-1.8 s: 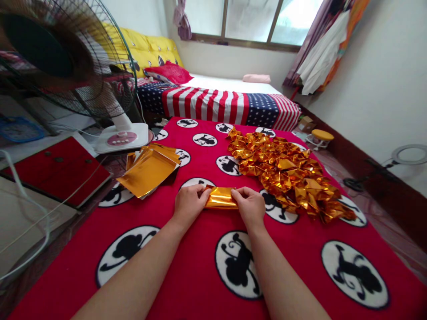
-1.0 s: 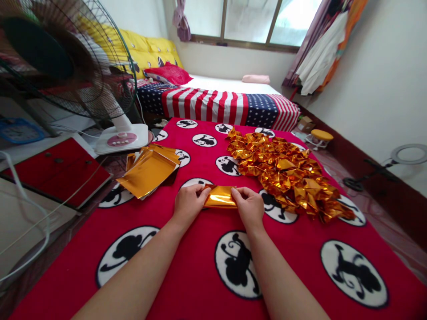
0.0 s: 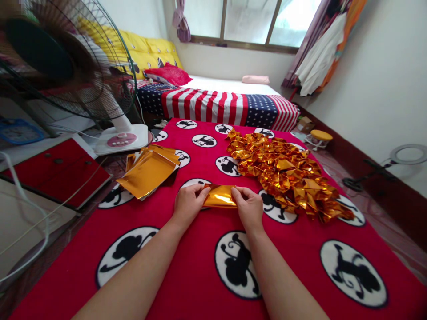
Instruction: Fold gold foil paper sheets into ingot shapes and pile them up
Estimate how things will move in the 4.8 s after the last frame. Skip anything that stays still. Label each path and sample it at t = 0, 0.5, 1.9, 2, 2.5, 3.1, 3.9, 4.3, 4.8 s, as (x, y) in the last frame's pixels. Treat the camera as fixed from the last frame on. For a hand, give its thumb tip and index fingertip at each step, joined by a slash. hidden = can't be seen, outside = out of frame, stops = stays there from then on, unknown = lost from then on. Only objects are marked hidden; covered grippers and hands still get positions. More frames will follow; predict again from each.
gold foil paper sheet: (221, 196) (221, 194) (221, 201) (222, 201) (230, 201) (217, 200) (218, 202) (221, 197) (222, 186)
left hand: (209, 188)/(208, 195) (208, 187)/(208, 194) (213, 198)/(217, 201) (216, 200)/(218, 201) (213, 196)/(215, 196) (214, 203)/(218, 198) (216, 214)/(220, 200) (216, 210)/(215, 177) (218, 179)/(210, 170)
right hand: (234, 188)/(232, 192) (237, 187)/(236, 194) (234, 195)/(228, 198) (234, 195)/(228, 198) (206, 199)/(207, 179) (206, 205)/(217, 180) (214, 202)/(226, 184) (232, 193)/(243, 180) (235, 186)/(248, 174)

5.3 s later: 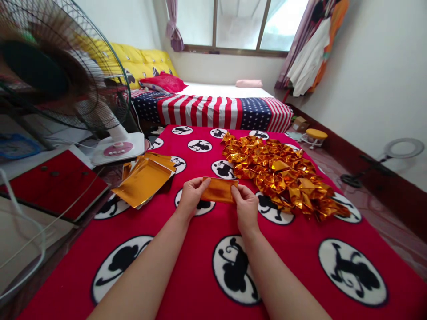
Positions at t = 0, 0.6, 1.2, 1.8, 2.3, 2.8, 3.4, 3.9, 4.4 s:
gold foil paper sheet: (220, 190) (220, 195) (221, 197) (228, 192) (226, 183) (232, 182) (229, 176) (227, 179) (222, 186)
left hand: (213, 180)/(213, 183) (215, 184)/(213, 189) (216, 184)/(215, 189) (225, 201)/(217, 211) (223, 193)/(217, 204) (229, 193)/(220, 204) (222, 185)/(217, 195) (215, 181)/(208, 196) (200, 173)/(204, 178)
right hand: (233, 185)/(230, 187) (234, 186)/(231, 189) (235, 186)/(232, 189) (244, 184)/(242, 188) (248, 183)/(243, 184) unknown

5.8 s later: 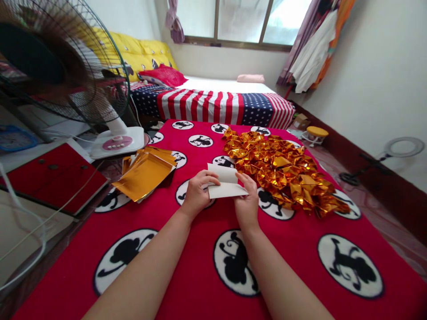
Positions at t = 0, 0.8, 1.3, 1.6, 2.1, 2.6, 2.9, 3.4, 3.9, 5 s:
left hand: (216, 188)/(221, 186) (203, 179)/(212, 177) (202, 181)/(212, 179) (202, 181)/(212, 179) (202, 181)/(212, 179) (202, 181)/(212, 179) (204, 181)/(213, 180) (204, 181)/(213, 180) (203, 183)/(213, 180) (221, 184)/(220, 183)
right hand: (236, 191)/(236, 175) (234, 193)/(228, 184) (232, 192)/(227, 185) (231, 192)/(227, 185) (229, 191)/(225, 185) (229, 192)/(225, 186) (228, 192)/(224, 186) (227, 190)/(224, 187) (233, 196)/(227, 189) unknown

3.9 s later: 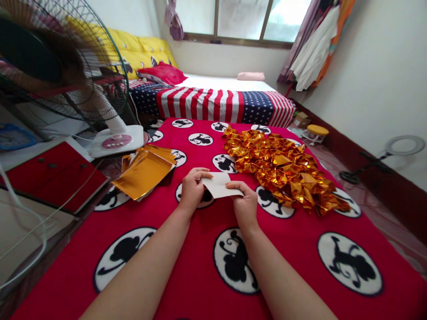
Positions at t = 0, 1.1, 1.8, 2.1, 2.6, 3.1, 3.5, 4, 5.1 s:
gold foil paper sheet: (220, 185) (222, 173) (224, 185) (223, 187) (219, 195) (229, 196) (217, 196) (218, 198) (220, 188)
left hand: (203, 182)/(213, 178) (221, 183)/(220, 181) (218, 179)/(217, 177) (218, 181)/(217, 175) (210, 184)/(213, 184) (215, 197)/(219, 188) (212, 205)/(219, 190) (211, 201)/(214, 186) (208, 192)/(216, 192)

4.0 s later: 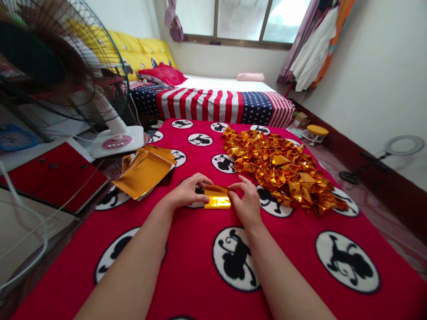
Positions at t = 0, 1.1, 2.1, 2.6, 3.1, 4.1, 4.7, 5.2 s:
gold foil paper sheet: (218, 197) (219, 187) stops
left hand: (210, 200)/(213, 186) (208, 191)/(215, 191) (210, 196)/(206, 197) (207, 190)/(205, 198) (207, 196)/(204, 198) (207, 194)/(205, 197) (205, 190)/(203, 197) (205, 192)/(202, 197)
right hand: (233, 190)/(231, 187) (235, 201)/(222, 193) (230, 192)/(231, 195) (231, 193)/(232, 197) (234, 194)/(234, 199) (231, 197)/(234, 203) (234, 195)/(236, 201) (235, 195)/(236, 200)

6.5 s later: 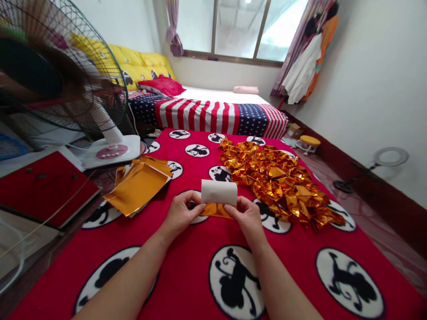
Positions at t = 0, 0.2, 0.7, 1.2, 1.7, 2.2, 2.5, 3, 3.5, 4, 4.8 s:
left hand: (206, 205)/(200, 207) (208, 206)/(202, 206) (212, 209)/(210, 206) (215, 212)/(214, 208) (215, 215)/(211, 221) (215, 217)/(207, 228) (214, 213)/(205, 225) (221, 208)/(215, 219) (217, 205)/(210, 219) (213, 205)/(207, 216) (205, 196)/(200, 214)
right hand: (225, 205)/(227, 203) (224, 205)/(223, 201) (220, 207)/(218, 202) (216, 211)/(216, 208) (221, 209)/(220, 205) (220, 209)/(220, 206) (228, 202)/(227, 205) (212, 206)/(210, 209) (235, 199)/(238, 216) (222, 205)/(229, 219) (219, 204)/(222, 219)

